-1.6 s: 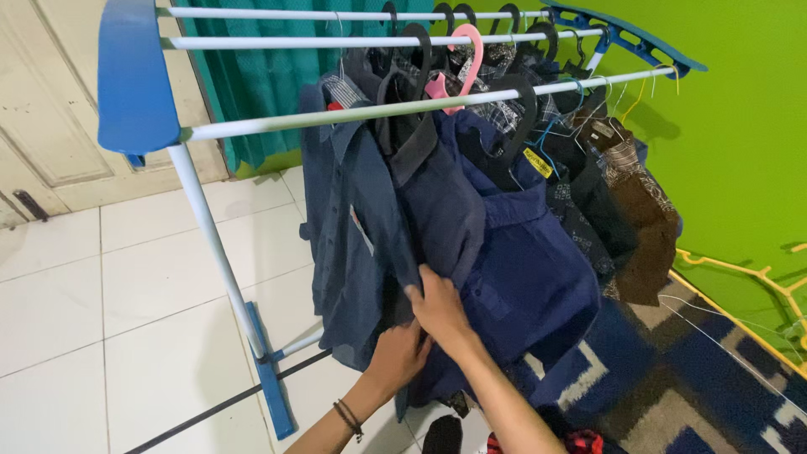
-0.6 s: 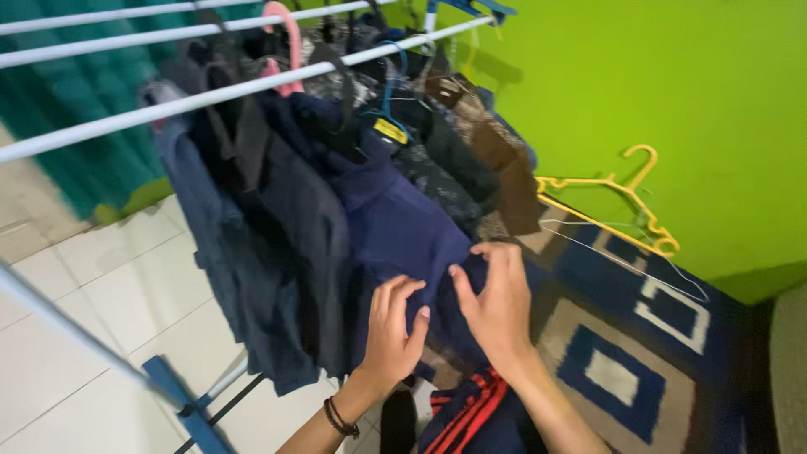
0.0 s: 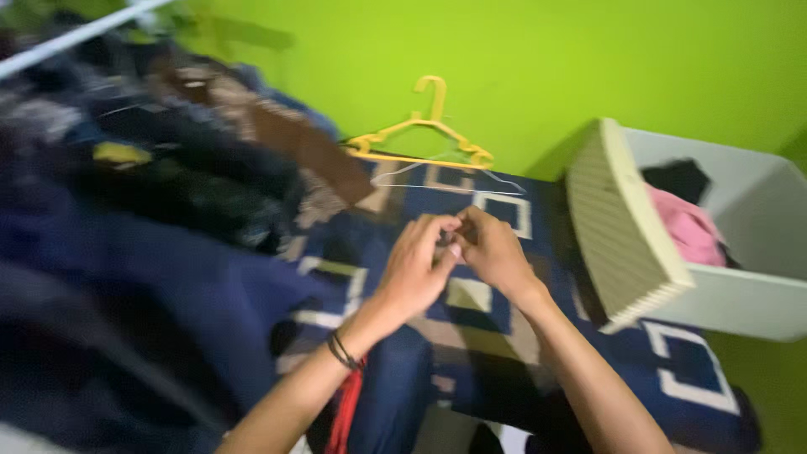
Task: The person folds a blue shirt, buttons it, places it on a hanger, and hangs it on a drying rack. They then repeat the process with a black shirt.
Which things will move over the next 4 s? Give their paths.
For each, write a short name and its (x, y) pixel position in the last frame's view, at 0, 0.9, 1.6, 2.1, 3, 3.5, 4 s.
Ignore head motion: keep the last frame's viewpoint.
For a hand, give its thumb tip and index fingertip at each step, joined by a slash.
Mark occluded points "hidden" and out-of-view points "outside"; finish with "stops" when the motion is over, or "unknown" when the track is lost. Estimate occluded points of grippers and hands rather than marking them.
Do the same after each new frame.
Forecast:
pink garment: (683, 227) (671, 212) (766, 168) (704, 181) (683, 189) (667, 215) hidden
plain black garment: (676, 180) (676, 180) (676, 180) (676, 180) outside (770, 126) (677, 209)
left hand: (455, 250)/(453, 226) (626, 219)/(629, 205) (728, 223)/(721, 138) (641, 200)/(640, 152) (629, 213)/(640, 171) (629, 228)/(629, 183) (649, 194)/(604, 167)
right hand: (453, 239)/(455, 228) (649, 254)/(662, 223) (722, 156)/(729, 134) (657, 265)/(682, 220) outside outside (654, 173)/(692, 191)

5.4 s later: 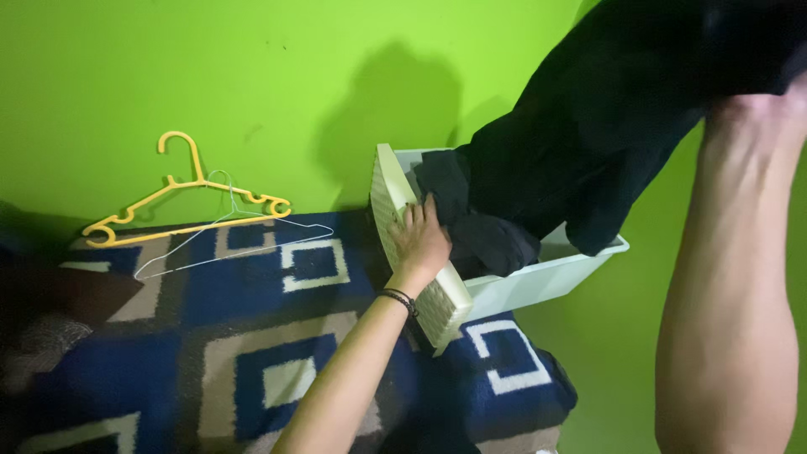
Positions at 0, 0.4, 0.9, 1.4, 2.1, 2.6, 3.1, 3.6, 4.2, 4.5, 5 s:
plain black garment: (469, 227) (472, 241) (477, 273) stops
black button-up shirt with white logo: (605, 120) (465, 170) (391, 299) (375, 311) (383, 288) (329, 328) (298, 347) (305, 362) (311, 359) (249, 375) (250, 395)
left hand: (445, 230)/(427, 194) (455, 229)/(440, 205) (363, 305)/(386, 305) (340, 282)/(373, 292) (321, 271)/(323, 269) (273, 262)/(290, 261) (257, 266)/(279, 269) (258, 281)/(271, 279) (222, 379)/(227, 330) (56, 312)/(97, 291) (89, 386)/(114, 315)
right hand: outside (527, 66)/(482, 88) (400, 283)/(416, 269) (435, 317)/(420, 294) (441, 275)/(444, 276) (375, 310)/(360, 317) (355, 354)/(351, 272) (355, 266)/(350, 259) (367, 226)/(352, 226) (350, 266)/(354, 246) (345, 216)/(325, 214)

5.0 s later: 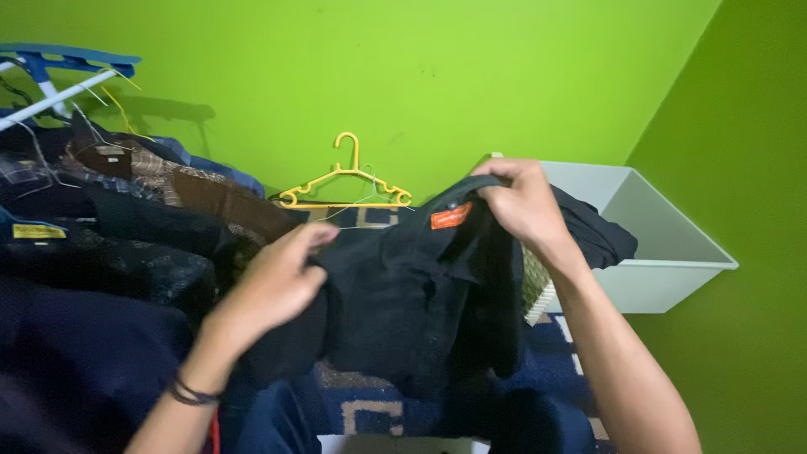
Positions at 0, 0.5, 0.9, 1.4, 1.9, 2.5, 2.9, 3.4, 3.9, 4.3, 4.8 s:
black button-up shirt with white logo: (403, 303) (411, 309) (385, 280) (407, 244) (375, 255) (370, 258) (383, 306) (387, 323) (395, 332) (391, 329) (384, 316)
left hand: (318, 273)/(332, 236) (366, 218)/(373, 204) (324, 175)/(330, 162) (274, 180)/(277, 159) (242, 172)/(236, 150) (140, 113)/(126, 116) (256, 142)/(242, 140) (286, 203)/(273, 208) (303, 220)/(298, 224) (307, 232)/(300, 236) (353, 229)/(354, 224)
right hand: (480, 192)/(467, 189) (452, 228)/(441, 206) (470, 227)/(466, 224) (535, 134)/(543, 116) (535, 169)/(537, 163) (690, 71)/(685, 120) (541, 142)/(547, 150) (489, 205)/(500, 210) (480, 219)/(493, 222) (462, 233)/(471, 234) (452, 243)/(461, 241)

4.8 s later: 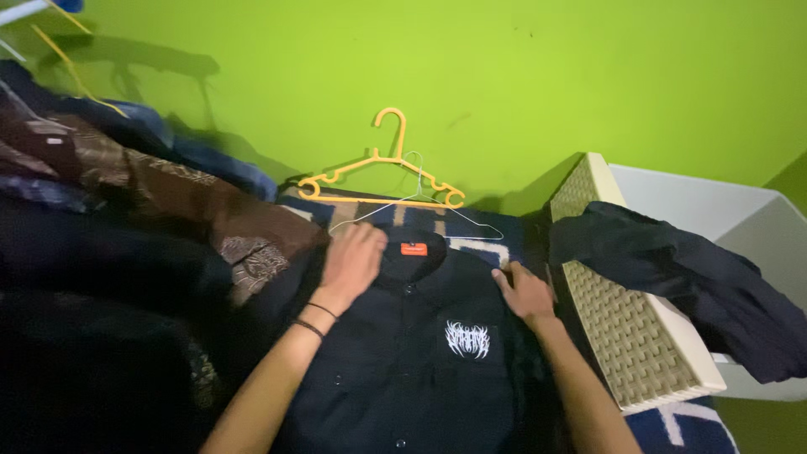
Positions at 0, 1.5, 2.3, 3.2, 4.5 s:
black button-up shirt with white logo: (403, 359) (404, 366) (408, 365) (394, 365) (390, 374)
left hand: (378, 248)/(381, 241) (435, 258)/(428, 240) (433, 258)/(429, 244) (289, 270)/(282, 246) (278, 336)/(271, 315)
right hand: (496, 273)/(507, 271) (568, 296)/(583, 273) (474, 282)/(497, 264) stops

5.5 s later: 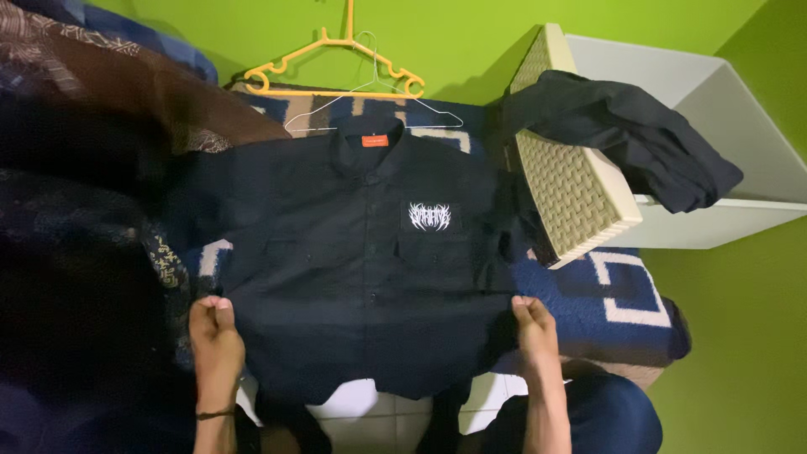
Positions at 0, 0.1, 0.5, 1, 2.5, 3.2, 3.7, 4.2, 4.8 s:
left hand: (223, 300)/(223, 301) (228, 297)/(225, 299) (241, 303)/(235, 307) (236, 299)/(239, 306) (286, 300)/(278, 285) (325, 259)/(291, 235) (347, 173)/(332, 149) (304, 168)/(282, 142) (327, 163)/(337, 139)
right hand: (514, 297)/(511, 302) (526, 298)/(522, 301) (491, 298)/(507, 300) (501, 298)/(507, 302) (478, 275)/(489, 261) (430, 250)/(459, 224) (394, 180)/(419, 155) (447, 168)/(470, 150) (418, 166)/(420, 138)

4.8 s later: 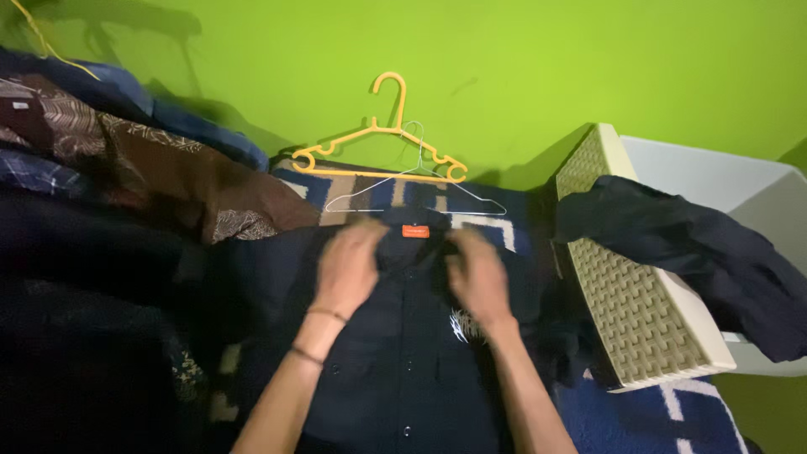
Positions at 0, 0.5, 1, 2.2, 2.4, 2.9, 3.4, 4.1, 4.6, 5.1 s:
left hand: (361, 254)/(375, 230) (400, 271)/(409, 263) (408, 278)/(411, 269) (413, 277)/(408, 271) (413, 277)/(409, 269) (413, 278)/(409, 271) (413, 282)/(409, 274) (414, 279)/(408, 275) (413, 282)/(410, 278) (404, 260)/(403, 267)
right hand: (456, 263)/(461, 236) (414, 278)/(413, 269) (421, 274)/(417, 267) (421, 268)/(421, 264) (418, 269)/(421, 268) (413, 276)/(418, 270) (416, 280)/(415, 276) (417, 283)/(418, 280) (416, 288)/(420, 284) (419, 279)/(422, 274)

